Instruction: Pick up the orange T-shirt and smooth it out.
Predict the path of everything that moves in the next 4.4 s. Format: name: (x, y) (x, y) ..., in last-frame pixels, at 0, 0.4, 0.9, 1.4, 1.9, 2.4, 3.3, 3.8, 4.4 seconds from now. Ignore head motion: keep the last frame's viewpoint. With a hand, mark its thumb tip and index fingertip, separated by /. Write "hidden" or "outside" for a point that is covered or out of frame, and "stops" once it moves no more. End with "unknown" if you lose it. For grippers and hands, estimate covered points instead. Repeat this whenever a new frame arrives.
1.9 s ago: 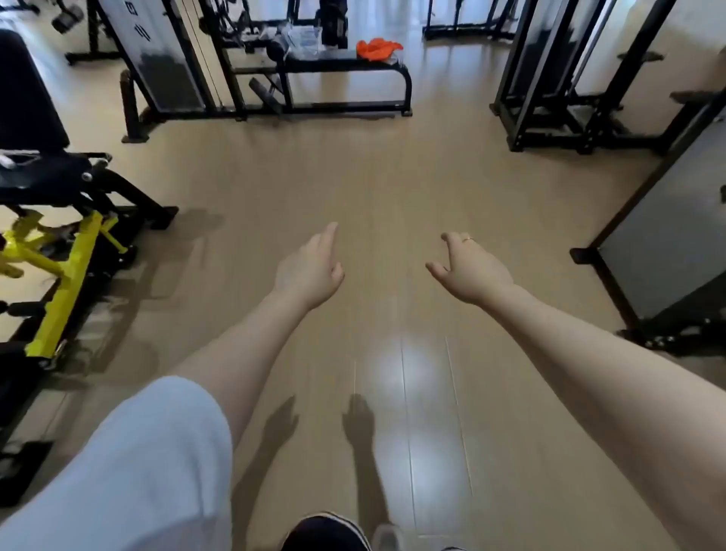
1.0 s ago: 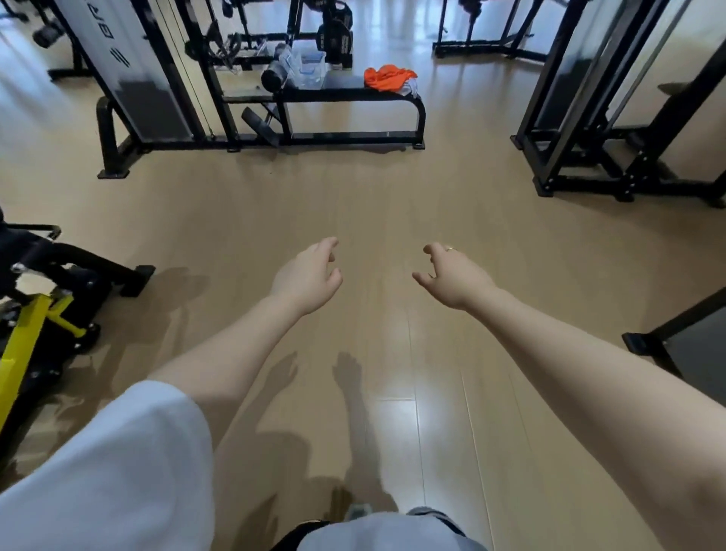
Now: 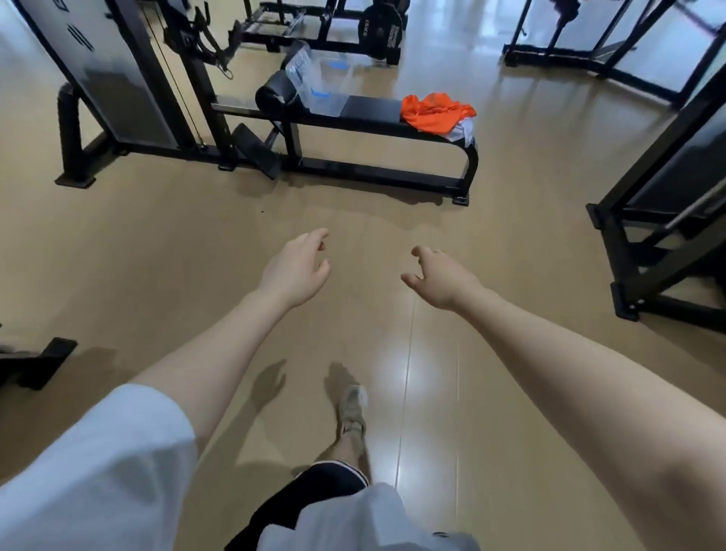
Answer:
orange T-shirt: (436, 114) (436, 114) (436, 114) (436, 114) (436, 114) (442, 119) (423, 72) (407, 50) (418, 22)
left hand: (325, 255)/(325, 226) (376, 116)/(379, 97) (403, 49)/(403, 41) (403, 48)/(402, 48) (413, 79)/(410, 82) (407, 109)/(402, 112) (393, 59)/(397, 57) (395, 36)/(396, 32) (416, 1)/(411, 0)
right hand: (404, 271)/(416, 249) (435, 131)/(447, 123) (448, 63)/(454, 66) (432, 55)/(437, 58) (432, 72)/(433, 78) (414, 101)/(412, 104) (408, 52)/(410, 50) (412, 27)/(412, 24) outside

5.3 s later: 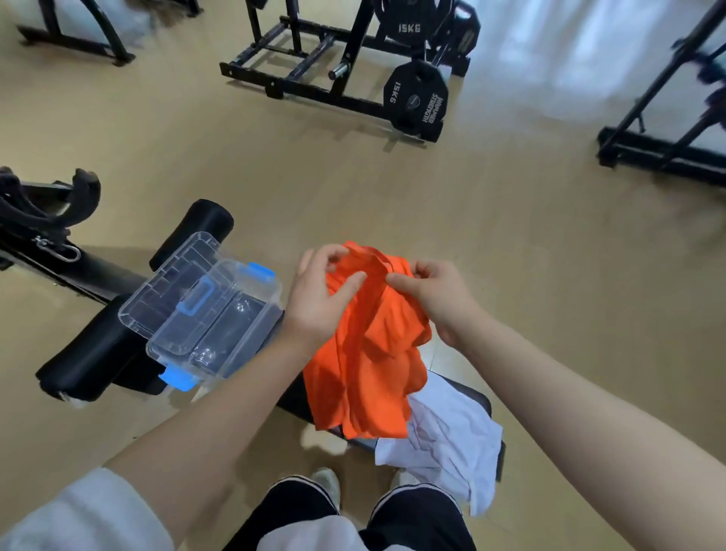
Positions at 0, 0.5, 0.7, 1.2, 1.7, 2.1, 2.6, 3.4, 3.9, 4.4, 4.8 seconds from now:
orange T-shirt: (369, 347) (351, 368) (331, 371) (349, 373) (333, 359) (321, 374) (337, 381) (448, 338) (518, 381) (541, 382) (542, 397)
left hand: (360, 273)/(351, 255) (352, 288)/(350, 293) (350, 266)/(342, 258) (328, 262)/(335, 257) (278, 251)/(289, 260) (333, 269)/(338, 277) (352, 317)/(376, 285) (391, 299)/(406, 300) (486, 248)/(498, 261) (498, 271)/(513, 261) (545, 285)/(541, 297)
right hand: (386, 278)/(396, 284) (373, 272)/(371, 274) (374, 272)/(365, 276) (349, 305)/(351, 311) (385, 339)/(394, 344) (376, 308)/(369, 301) (355, 309)/(354, 284) (573, 184)/(567, 183) (708, 269)/(704, 267) (687, 289)/(677, 292) (609, 332)/(627, 331)

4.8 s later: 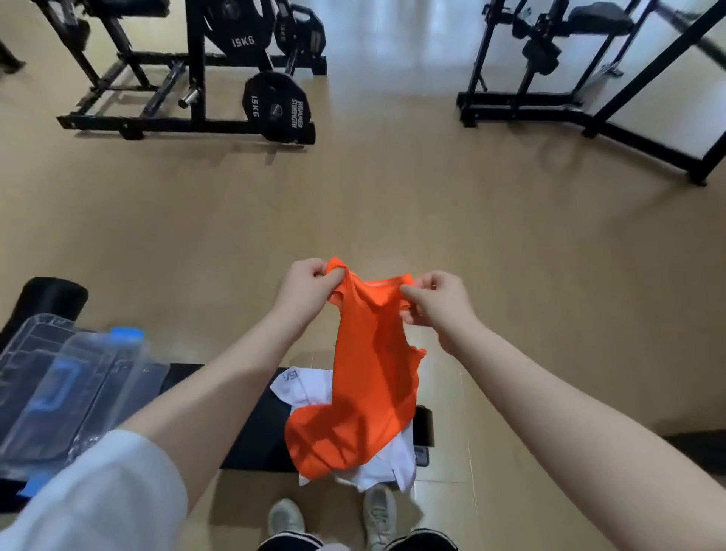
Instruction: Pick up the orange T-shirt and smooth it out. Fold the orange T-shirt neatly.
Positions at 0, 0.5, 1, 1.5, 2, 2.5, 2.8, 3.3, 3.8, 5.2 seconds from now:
orange T-shirt: (369, 375) (368, 410) (353, 405) (277, 515) outside outside (403, 475) (244, 412) (261, 414) (308, 436)
left hand: (342, 271)/(334, 285) (362, 290)/(369, 285) (316, 306)/(333, 305) (149, 427)/(165, 425) outside (429, 490)/(455, 508) (265, 418)/(271, 432) (140, 395)/(142, 396) (157, 422)/(165, 419) (358, 494)/(360, 487)
right hand: (406, 296)/(415, 291) (361, 296)/(365, 306) (352, 335)/(345, 313) (301, 446)/(308, 413) outside/(470, 532) (485, 380)/(490, 384) (317, 342)/(302, 337) (183, 343)/(177, 345) (205, 361)/(209, 355) (375, 419)/(381, 425)

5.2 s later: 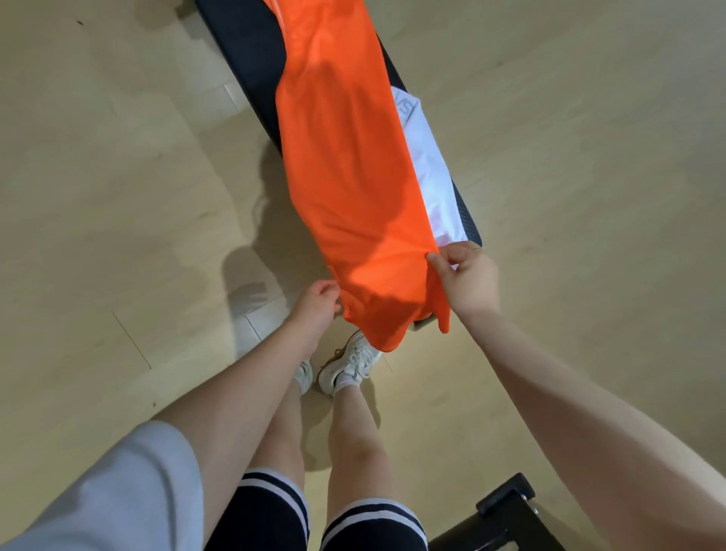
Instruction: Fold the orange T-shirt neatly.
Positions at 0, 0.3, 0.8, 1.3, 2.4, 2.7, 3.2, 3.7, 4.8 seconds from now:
orange T-shirt: (354, 176) (355, 182) (360, 212) (365, 226) (388, 225) (357, 150) (331, 71) (321, 77) (308, 50)
left hand: (334, 282)/(340, 280) (330, 290)/(331, 281) (347, 281)/(349, 277) (341, 296)/(348, 294) (349, 323)/(332, 313) (308, 272)/(318, 225) (258, 102)/(276, 65) (252, 17)/(236, 4) (321, 86)/(322, 93)
right hand: (433, 252)/(429, 266) (436, 253)/(436, 266) (440, 283)/(440, 289) (424, 317)/(418, 314) (497, 313)/(507, 314) (483, 249)/(451, 217) (395, 9)/(389, 16) outside (348, 107)/(352, 110)

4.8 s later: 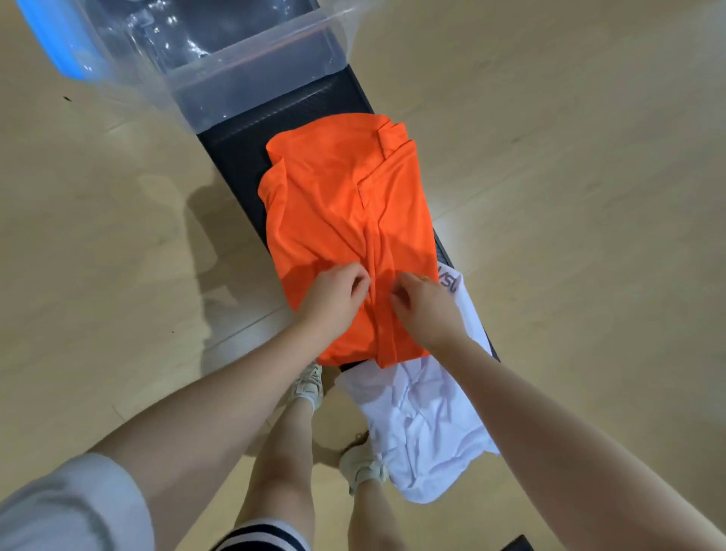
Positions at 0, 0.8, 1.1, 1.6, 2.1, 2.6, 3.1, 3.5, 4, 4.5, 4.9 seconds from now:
orange T-shirt: (349, 233) (353, 260) (358, 260) (362, 259) (358, 257) (350, 257) (348, 252) (352, 244) (346, 229) (353, 240) (359, 260)
left hand: (366, 280)/(365, 282) (323, 343)/(309, 316) (349, 233)/(327, 226) (357, 219)/(346, 208) (347, 229)/(345, 230) (300, 225)/(312, 221) (270, 185)/(278, 174) (269, 153)/(275, 149) (303, 294)/(304, 302) (327, 326)/(329, 325) (325, 353)/(321, 341)
right hand: (392, 295)/(395, 292) (434, 310)/(434, 307) (408, 231)/(411, 216) (406, 219)/(406, 218) (385, 240)/(363, 231) (357, 226)/(340, 221) (353, 212)/(385, 193) (416, 134)/(410, 128) (404, 273)/(415, 267) (418, 306)/(423, 314) (443, 316)/(443, 328)

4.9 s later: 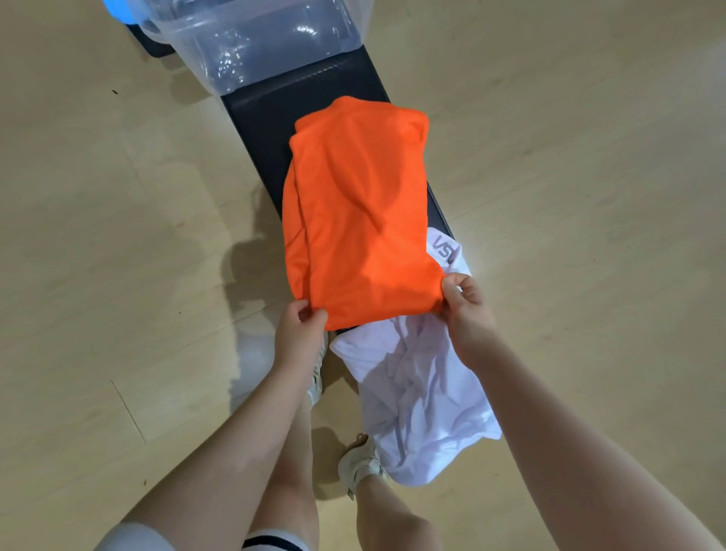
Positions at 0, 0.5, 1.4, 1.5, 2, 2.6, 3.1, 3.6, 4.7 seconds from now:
orange T-shirt: (361, 216) (373, 218) (365, 219) (367, 222) (411, 300) (330, 153) (333, 192) (338, 222) (359, 135)
left hand: (322, 307)/(319, 298) (314, 308)/(322, 307) (331, 323)/(323, 291) (315, 319)/(313, 290) (291, 258)/(307, 261) (268, 74)/(272, 62) (262, 196)/(278, 190) (271, 165)/(254, 158) (310, 155)/(312, 162)
right hand: (441, 278)/(440, 287) (430, 287)/(441, 290) (428, 299)/(406, 282) (441, 300)/(417, 275) (549, 210)/(559, 212) (396, 71)/(395, 48) (423, 201)/(407, 192) (399, 190)/(408, 173) (438, 155)/(442, 167)

